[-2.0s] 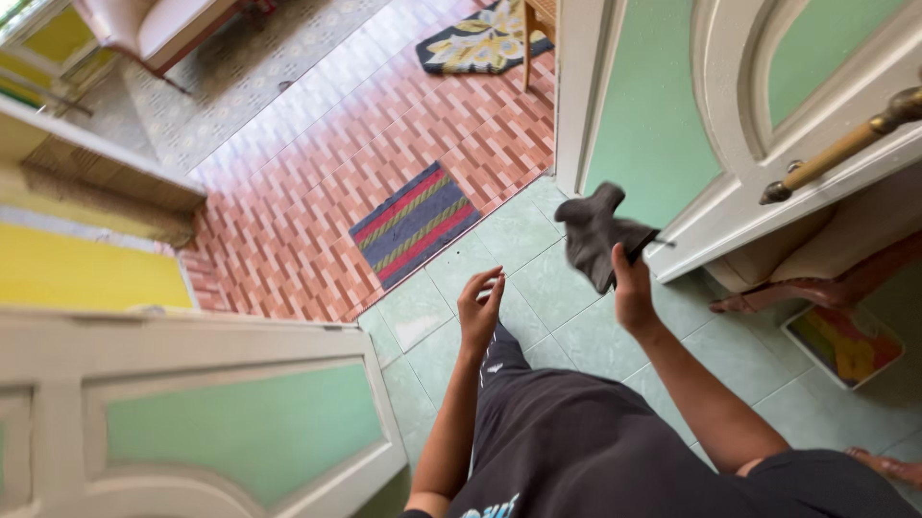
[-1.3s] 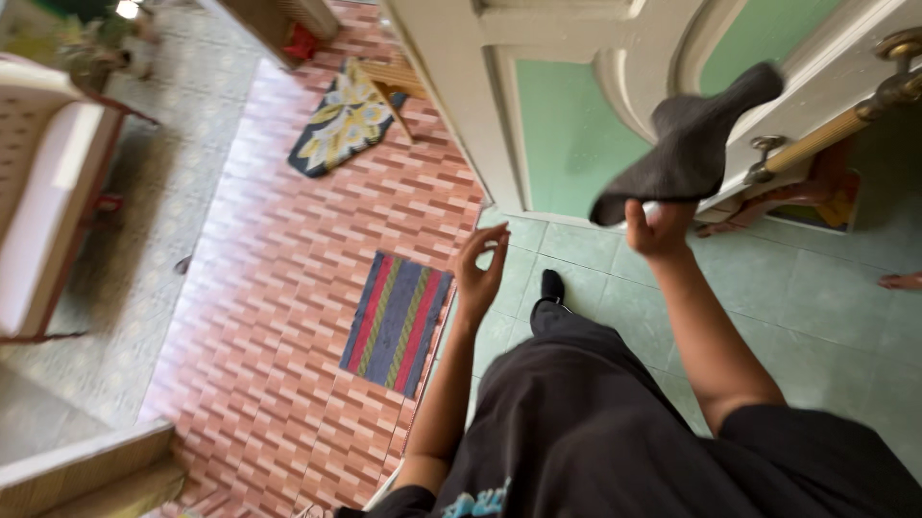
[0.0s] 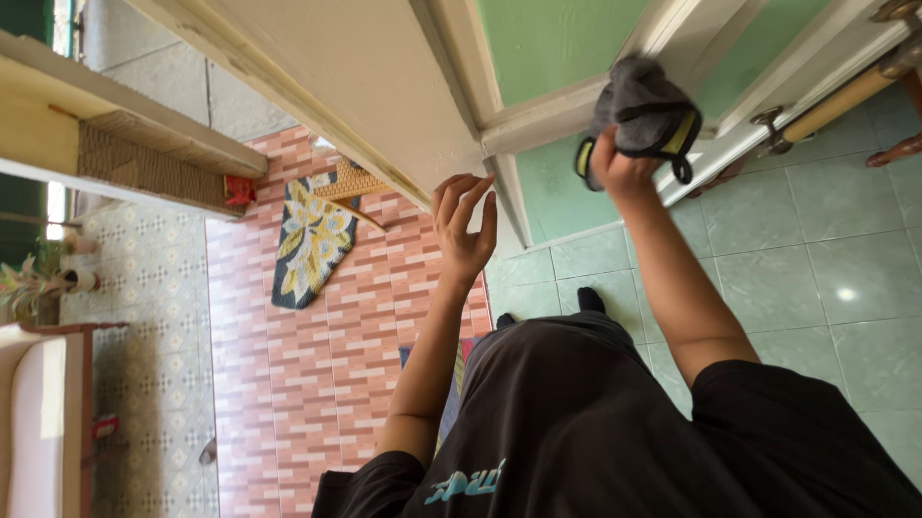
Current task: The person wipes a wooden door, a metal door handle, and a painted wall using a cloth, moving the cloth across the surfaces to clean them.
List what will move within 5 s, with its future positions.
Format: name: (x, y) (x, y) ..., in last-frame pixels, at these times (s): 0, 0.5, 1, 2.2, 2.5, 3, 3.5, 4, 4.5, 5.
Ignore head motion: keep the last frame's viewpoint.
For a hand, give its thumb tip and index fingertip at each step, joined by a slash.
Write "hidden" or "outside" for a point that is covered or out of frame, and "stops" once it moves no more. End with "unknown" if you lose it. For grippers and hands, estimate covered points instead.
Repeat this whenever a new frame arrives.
dark gray cleaning cloth with yellow lining: (643, 115) (645, 108) (622, 142) (527, 149) (534, 167) (482, 162) (503, 168) (475, 163) (506, 159) (544, 149)
left hand: (489, 192)/(490, 176) (509, 191)/(511, 175) (516, 191)/(518, 176) (445, 220)/(397, 176) (439, 219)/(397, 171) (421, 221)/(382, 174) (408, 229)/(369, 185) (424, 231)/(384, 183) (442, 233)/(402, 182) (481, 240)/(448, 189)
right hand: (615, 122)/(629, 92) (619, 108)/(639, 81) (606, 137)/(611, 109) (504, 174)/(504, 154) (517, 182)/(517, 159) (449, 195)/(447, 172) (488, 184)/(495, 164) (465, 172)/(463, 156) (484, 145)/(512, 121) (530, 144)/(556, 121)

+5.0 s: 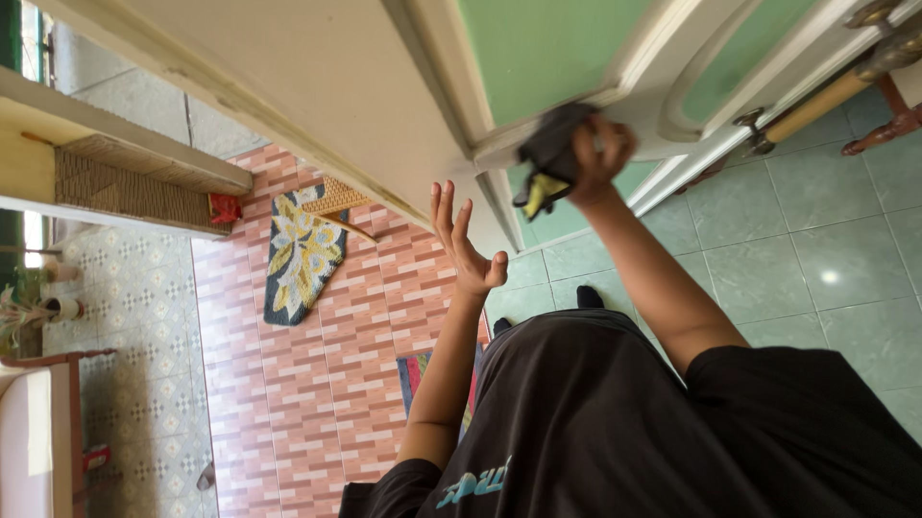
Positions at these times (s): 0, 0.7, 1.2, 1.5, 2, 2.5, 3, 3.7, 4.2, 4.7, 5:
dark gray cleaning cloth with yellow lining: (556, 155) (557, 126) (699, 80) (712, 117) outside outside outside outside outside outside outside
left hand: (503, 248)/(467, 199) (549, 227)/(502, 179) (629, 207)/(593, 159) (666, 190)/(639, 136) (760, 63)/outside outside outside outside outside outside outside
right hand: (541, 151)/(567, 128) (492, 155)/(498, 107) (645, 92)/(682, 43) (658, 122)/(688, 77) (697, 9)/outside outside outside outside outside outside outside

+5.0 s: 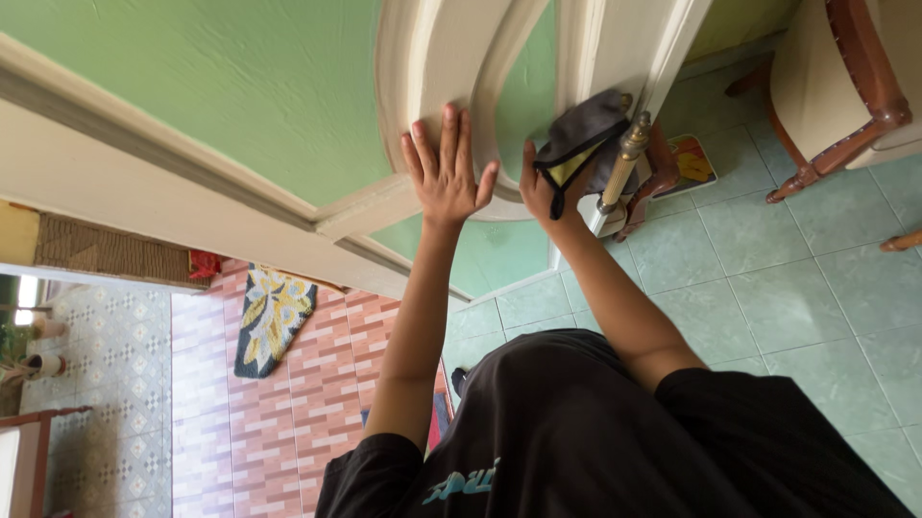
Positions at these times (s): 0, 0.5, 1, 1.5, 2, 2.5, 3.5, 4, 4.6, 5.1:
dark gray cleaning cloth with yellow lining: (582, 144) (531, 165) (550, 243) (508, 303) (496, 359) (460, 382) (445, 244) (384, 233) (336, 235) (400, 229)
left hand: (491, 158)/(461, 112) (476, 218)/(456, 181) (465, 282)/(458, 252) (451, 309)/(458, 292) (471, 381)/(478, 389) (462, 398)/(444, 400) (391, 315)/(393, 306) (305, 297)/(309, 291) (271, 291)/(277, 286) (269, 293)/(278, 288)
right hand: (525, 147)/(538, 158) (484, 190)/(489, 154) (542, 255)/(541, 235) (542, 280)/(516, 269) (527, 325)/(500, 322) (504, 354)/(522, 330) (450, 246)/(469, 223) (368, 230)/(377, 221) (342, 221)/(346, 226) (412, 221)/(416, 210)

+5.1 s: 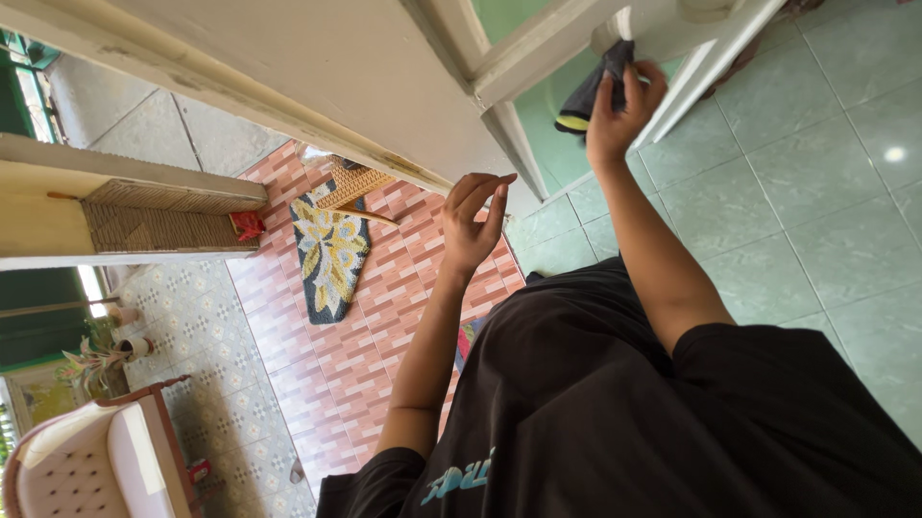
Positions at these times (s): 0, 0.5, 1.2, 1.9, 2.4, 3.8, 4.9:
dark gray cleaning cloth with yellow lining: (594, 92) (591, 99) (534, 114) (522, 120) (640, 31) outside outside
left hand: (503, 185)/(511, 177) (508, 185)/(516, 178) (482, 191)/(492, 187) (482, 195)/(496, 190) (496, 181)/(512, 179) outside (666, 26)/outside
right hand: (610, 77)/(620, 59) (553, 100)/(561, 80) (491, 120)/(510, 97) (529, 119)/(515, 91) (655, 45)/(639, 11) outside outside

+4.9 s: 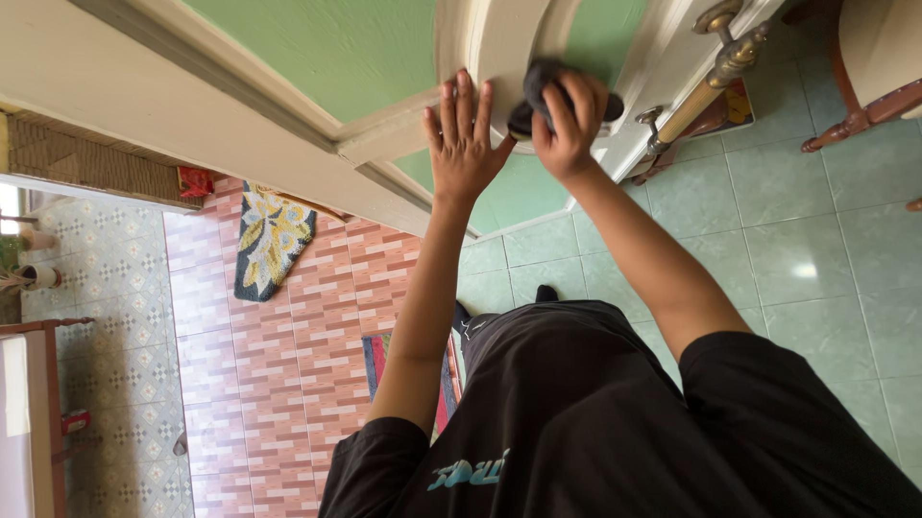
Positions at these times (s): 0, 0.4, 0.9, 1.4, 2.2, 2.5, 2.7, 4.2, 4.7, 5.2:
dark gray cleaning cloth with yellow lining: (555, 98) (574, 148) (549, 155) (564, 170) (530, 193) (440, 182) (389, 171) (413, 203) (380, 154) (391, 207)
left hand: (515, 124)/(482, 80) (518, 121)/(476, 86) (522, 135)/(473, 100) (515, 139)/(476, 103) (457, 231)/(453, 203) (399, 235)/(390, 213) (372, 237)/(366, 219) (313, 240)/(317, 234) (310, 242)/(314, 238) (308, 245)/(311, 241)
right hand: (543, 99)/(547, 81) (572, 151)/(576, 133) (563, 160)/(563, 140) (576, 159)/(586, 152) (530, 186)/(537, 174) (447, 186)/(446, 169) (386, 188)/(374, 171) (409, 204)/(399, 197) (405, 142)/(403, 139) (397, 197)/(398, 186)

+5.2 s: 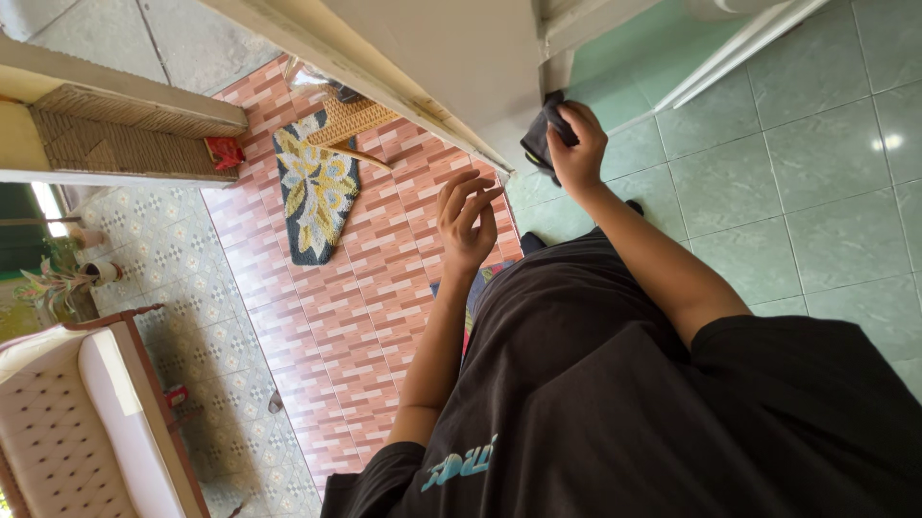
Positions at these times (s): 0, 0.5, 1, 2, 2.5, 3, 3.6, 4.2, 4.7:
dark gray cleaning cloth with yellow lining: (549, 137) (533, 110) (564, 153) (653, 190) (849, 69) outside outside outside outside
left hand: (485, 197)/(497, 191) (492, 201)/(506, 193) (499, 197)/(510, 185) (638, 187)/(648, 165) (736, 160)/(738, 141) (823, 68)/(831, 36) outside outside outside
right hand: (553, 123)/(560, 108) (543, 97)/(550, 79) (554, 156)/(550, 143) (660, 207)/(655, 181) (892, 63)/(878, 43) outside outside outside outside

